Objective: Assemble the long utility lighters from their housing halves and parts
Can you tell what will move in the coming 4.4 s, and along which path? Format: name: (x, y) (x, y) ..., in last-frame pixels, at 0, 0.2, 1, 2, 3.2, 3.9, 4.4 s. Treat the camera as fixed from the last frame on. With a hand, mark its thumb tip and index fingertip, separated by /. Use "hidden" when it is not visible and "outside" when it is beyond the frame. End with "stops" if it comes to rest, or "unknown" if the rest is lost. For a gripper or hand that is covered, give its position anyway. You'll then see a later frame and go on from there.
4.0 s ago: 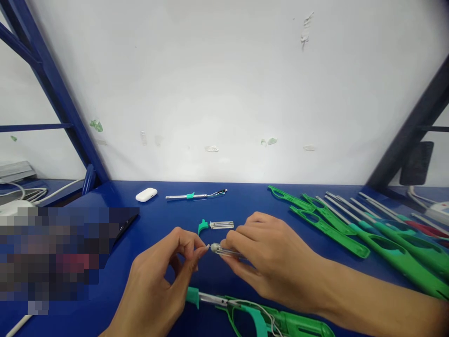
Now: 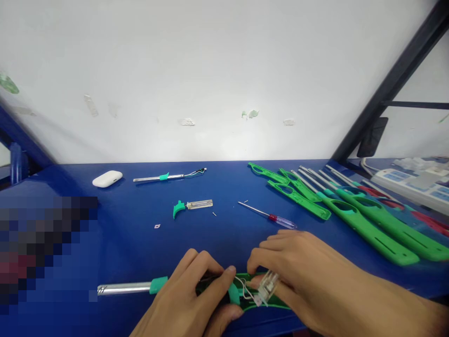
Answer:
clear fuel tank: (267, 286) (267, 283) (266, 313) (271, 307) (274, 305) (276, 276) (265, 263)
left hand: (236, 297)/(238, 283) (232, 296)/(235, 282) (227, 289)/(229, 288) (213, 279)/(226, 293) (215, 271)/(234, 270) (219, 269)/(239, 272) (228, 269)/(244, 278)
right hand: (276, 277)/(260, 289) (269, 275)/(256, 287) (263, 278)/(261, 296) (261, 271)/(249, 277) (260, 264)/(243, 277) (269, 271)/(250, 260) (262, 263)/(257, 270)

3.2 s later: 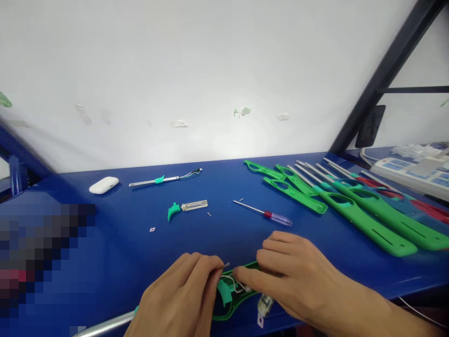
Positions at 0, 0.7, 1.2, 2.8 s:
clear fuel tank: (266, 302) (268, 274) (259, 262) (253, 268)
left hand: (207, 272)/(226, 269) (212, 269)/(232, 272) (221, 269)/(238, 277) (223, 271)/(237, 276)
right hand: (252, 263)/(237, 276) (262, 269)/(242, 259) (255, 261)/(251, 269) (257, 276)/(247, 279)

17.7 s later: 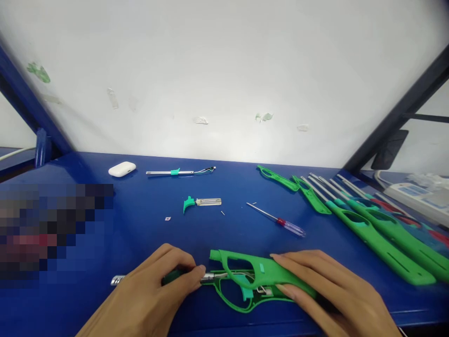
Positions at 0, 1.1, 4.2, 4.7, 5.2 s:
green lighter body with metal tube: (221, 283) (220, 285) hidden (198, 275) (182, 267)
green housing half: (263, 272) (261, 287) hidden (230, 283) (214, 266)
screwdriver with red and purple handle: (278, 220) (278, 220) (278, 220) (283, 194) (262, 194)
left hand: (174, 280)/(215, 267) (202, 287)/(223, 266) unknown
right hand: (290, 283)/(273, 263) (290, 297)/(273, 272) (284, 271)/(268, 239) (294, 202)/(281, 202) (253, 205)/(252, 198)

